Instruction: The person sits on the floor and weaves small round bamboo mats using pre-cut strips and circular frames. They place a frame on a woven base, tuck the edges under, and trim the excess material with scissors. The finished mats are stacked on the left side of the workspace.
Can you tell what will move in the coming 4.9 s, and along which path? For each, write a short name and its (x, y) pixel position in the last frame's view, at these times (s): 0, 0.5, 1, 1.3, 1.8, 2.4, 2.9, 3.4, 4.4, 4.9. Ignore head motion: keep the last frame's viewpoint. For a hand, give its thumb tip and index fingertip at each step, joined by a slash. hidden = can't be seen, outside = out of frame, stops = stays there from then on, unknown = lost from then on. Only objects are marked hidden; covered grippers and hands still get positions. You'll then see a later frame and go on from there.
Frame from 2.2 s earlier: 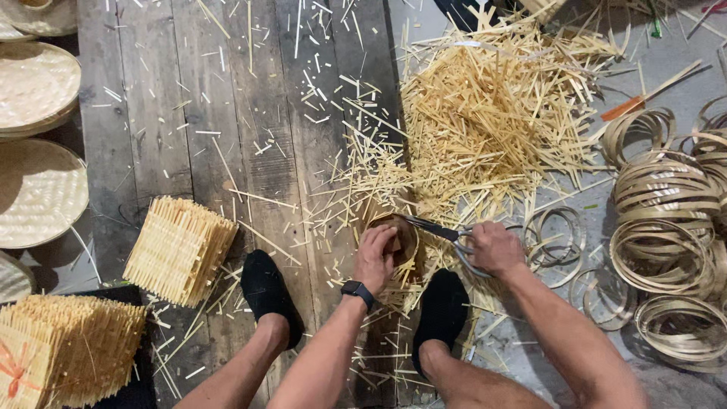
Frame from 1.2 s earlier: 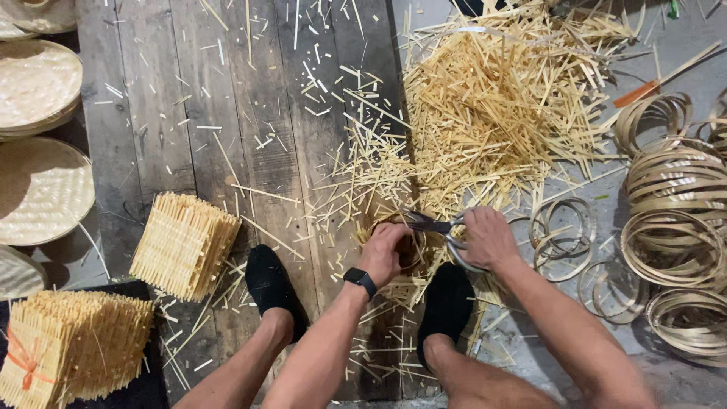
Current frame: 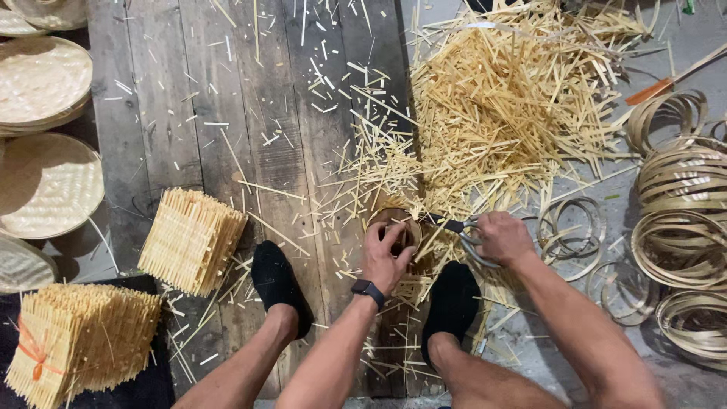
large grey-handled scissors: (458, 227) (456, 222) (452, 224) (463, 223) (502, 180) stops
small round woven bamboo tray: (395, 234) (396, 230) (403, 234) (402, 236) (401, 239) (413, 234) (409, 226) (408, 218) (398, 227) outside
round wooden mold with block handle: (396, 234) (399, 233) (408, 239) (404, 242) (401, 244) (411, 229) (409, 221) (408, 215) (428, 222) (406, 217)
left hand: (409, 250)/(401, 225) (405, 247)/(396, 219) (392, 251)/(410, 227) (387, 251)/(410, 235) (389, 216)/(385, 214) (390, 206)/(394, 205) (393, 226)/(398, 224) (399, 226)/(400, 215) (371, 201)/(377, 202) (386, 218)/(393, 220)
right hand: (473, 234)/(487, 224) (464, 232)/(483, 220) (461, 236)/(479, 217) (479, 235)/(492, 232) (441, 231)/(446, 218) (434, 226)/(440, 233) (431, 223)/(433, 228) (429, 226)/(426, 226) (439, 230)/(445, 229) (423, 227)/(414, 227)

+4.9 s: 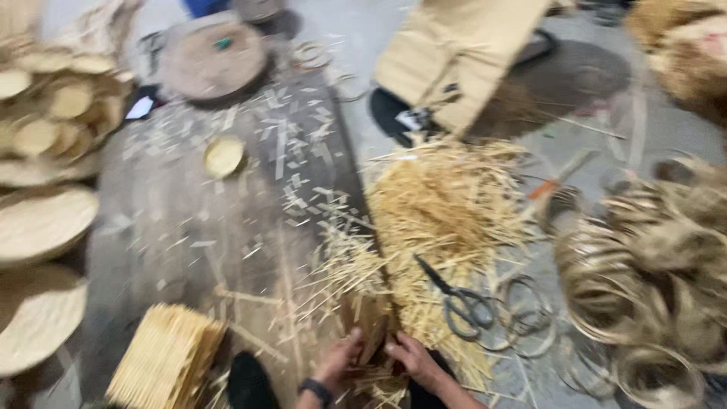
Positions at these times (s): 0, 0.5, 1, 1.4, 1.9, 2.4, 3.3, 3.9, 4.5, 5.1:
round wooden mold with block handle: (373, 335) (358, 337) (358, 337) (360, 337) (374, 372) hidden hidden hidden hidden hidden
single woven bamboo mat: hidden hidden hidden (234, 317) (333, 321) (351, 331) (352, 325) stops
small stack of square woven bamboo mats: (162, 358) (162, 358) (147, 346) (229, 320) (239, 312) stops
bamboo ring frame: hidden hidden hidden hidden hidden hidden hidden (427, 359) (367, 370) (359, 338)
left hand: (356, 339)/(363, 342) (231, 340)/(218, 325) (182, 351)/(185, 350) (245, 340)/(248, 337) (331, 351)/(337, 344) (331, 344)/(324, 339) (317, 318)/(297, 308) (373, 313)/(388, 322) (312, 294)/(335, 329) (328, 299)/(335, 317)
right hand: (388, 343)/(381, 345) (377, 345)/(374, 347) (376, 345)/(374, 350) (378, 348)/(378, 358) (387, 327)/(379, 326) (377, 334)/(381, 330) (514, 345)/(514, 340) (417, 318)/(410, 305) (334, 339)/(338, 321) (379, 294)/(376, 315)

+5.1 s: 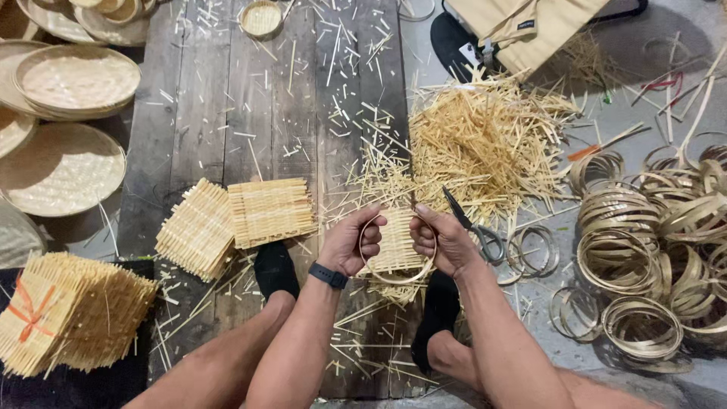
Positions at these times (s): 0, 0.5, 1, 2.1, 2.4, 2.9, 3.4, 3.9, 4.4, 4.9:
single woven bamboo mat: (395, 240) (395, 240) (395, 240) (395, 240) (395, 240) (395, 240) (395, 240) (395, 240) (395, 240) (389, 226)
bamboo ring frame: (398, 244) (405, 253) (402, 248) (382, 239) (382, 244) (377, 240) (378, 240) (375, 242) (383, 245) (384, 241)
left hand: (373, 204)/(378, 221) (383, 218)/(381, 236) (379, 211)/(384, 222) (356, 226)/(357, 227) (355, 240)/(354, 238) (352, 236)/(349, 234) (353, 236)/(350, 235) (350, 236)/(347, 237) (371, 225)/(369, 219) (378, 215)/(379, 216)
right hand: (424, 207)/(417, 227) (419, 211)/(429, 232) (424, 212)/(422, 235) (408, 233)/(409, 232) (403, 234)/(407, 230) (399, 233)/(403, 230) (401, 235)/(404, 232) (399, 238)/(402, 234) (388, 251)/(388, 261) (375, 264)/(375, 276)

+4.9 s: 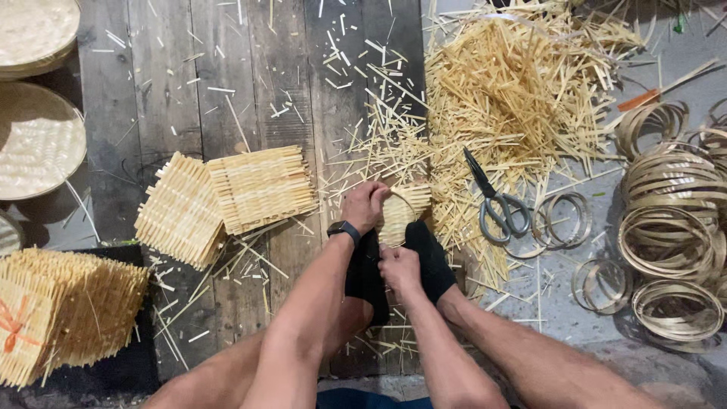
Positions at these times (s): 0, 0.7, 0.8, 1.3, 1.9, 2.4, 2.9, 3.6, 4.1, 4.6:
single woven bamboo mat: (399, 214) (392, 220) (391, 218) (390, 218) (389, 219) (392, 222) (398, 226) (391, 230) (386, 230) (423, 231)
bamboo ring frame: (392, 218) (391, 225) (389, 224) (389, 225) (389, 220) (391, 225) (394, 228) (389, 230) (383, 231) (412, 217)
left hand: (384, 189)/(385, 189) (379, 192)/(376, 193) (378, 190)/(375, 192) (377, 188)/(373, 191) (382, 192)/(380, 190) (385, 194)/(382, 195) (384, 197)/(381, 198) (377, 193)/(364, 189) (363, 214)/(354, 214) (391, 213)/(389, 206)
right hand: (382, 243)/(383, 256) (390, 191)/(390, 192) (390, 189)/(390, 190) (391, 189)/(389, 189) (398, 198)/(401, 188) (398, 199)/(401, 195) (408, 207)/(411, 207) (381, 190)/(383, 192) (362, 203)/(376, 204) (550, 202)/(557, 198)

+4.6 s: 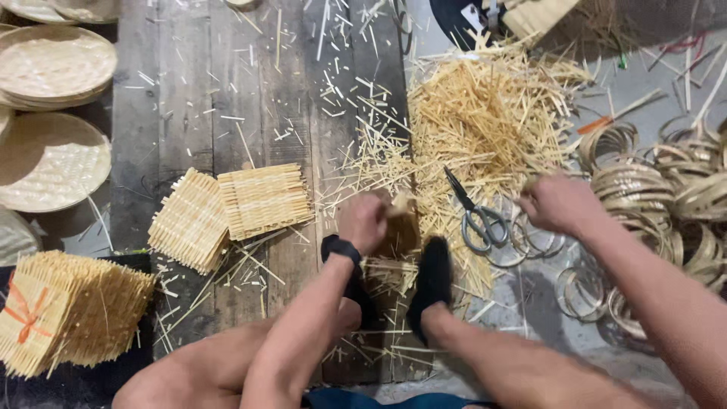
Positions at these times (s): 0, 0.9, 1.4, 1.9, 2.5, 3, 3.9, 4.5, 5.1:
large grey-handled scissors: (471, 209) (468, 232) (423, 250) (442, 239) (446, 233) (448, 229) (440, 226) (435, 222) (446, 236)
round wooden mold with block handle: (399, 233) (388, 222) (385, 223) (397, 225) (392, 226) (396, 227) (393, 231) (396, 234) (395, 227)
single woven bamboo mat: (398, 218) (388, 224) (383, 224) (397, 226) stops
bamboo ring frame: (398, 222) (387, 225) (383, 224) (397, 226) stops
left hand: (380, 218)/(378, 212) (382, 235)/(390, 208) (392, 236)/(379, 213) (403, 237)/(395, 215) (397, 244)/(394, 218) (400, 241)/(391, 216) (396, 246)/(389, 218) (395, 246)/(392, 220) (391, 242)/(393, 214)
right hand: (513, 206)/(521, 203) (464, 258)/(476, 253) (416, 262)/(424, 276) (446, 257)/(464, 241) (454, 241)/(464, 235) (455, 240)/(465, 228) (455, 231)/(462, 225) (449, 234)/(459, 222) (448, 251)/(458, 250)

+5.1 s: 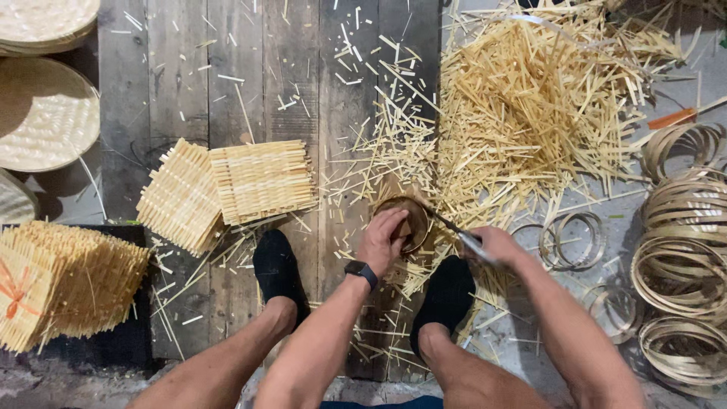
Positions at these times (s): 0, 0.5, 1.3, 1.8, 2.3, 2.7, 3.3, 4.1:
large grey-handled scissors: (462, 234) (459, 227) (491, 224) (505, 232) (476, 235) (473, 241) (478, 239) (564, 221)
round wooden mold with block handle: (406, 225) (405, 226) (407, 221) (411, 217) (412, 233) (409, 235) (410, 247) (419, 239)
single woven bamboo mat: (403, 225) (401, 226) (405, 220) (408, 217) (406, 232) (403, 234) (405, 242) (418, 241)
bamboo ring frame: (403, 225) (401, 226) (405, 220) (408, 217) (406, 232) (403, 234) (405, 242) (418, 241)
left hand: (399, 240)/(404, 211) (404, 239)/(403, 210) (413, 234)/(416, 209) (411, 230)/(409, 198) (403, 242)/(409, 216) (395, 247)/(415, 224) (396, 258)/(423, 237) (412, 207)/(411, 205)
right hand: (462, 249)/(473, 248) (475, 239)/(483, 232) (475, 232)/(491, 221) (474, 232)/(493, 223) (470, 241)/(483, 227) (481, 245)/(487, 237) (481, 242)/(490, 237) (436, 223)/(440, 223)

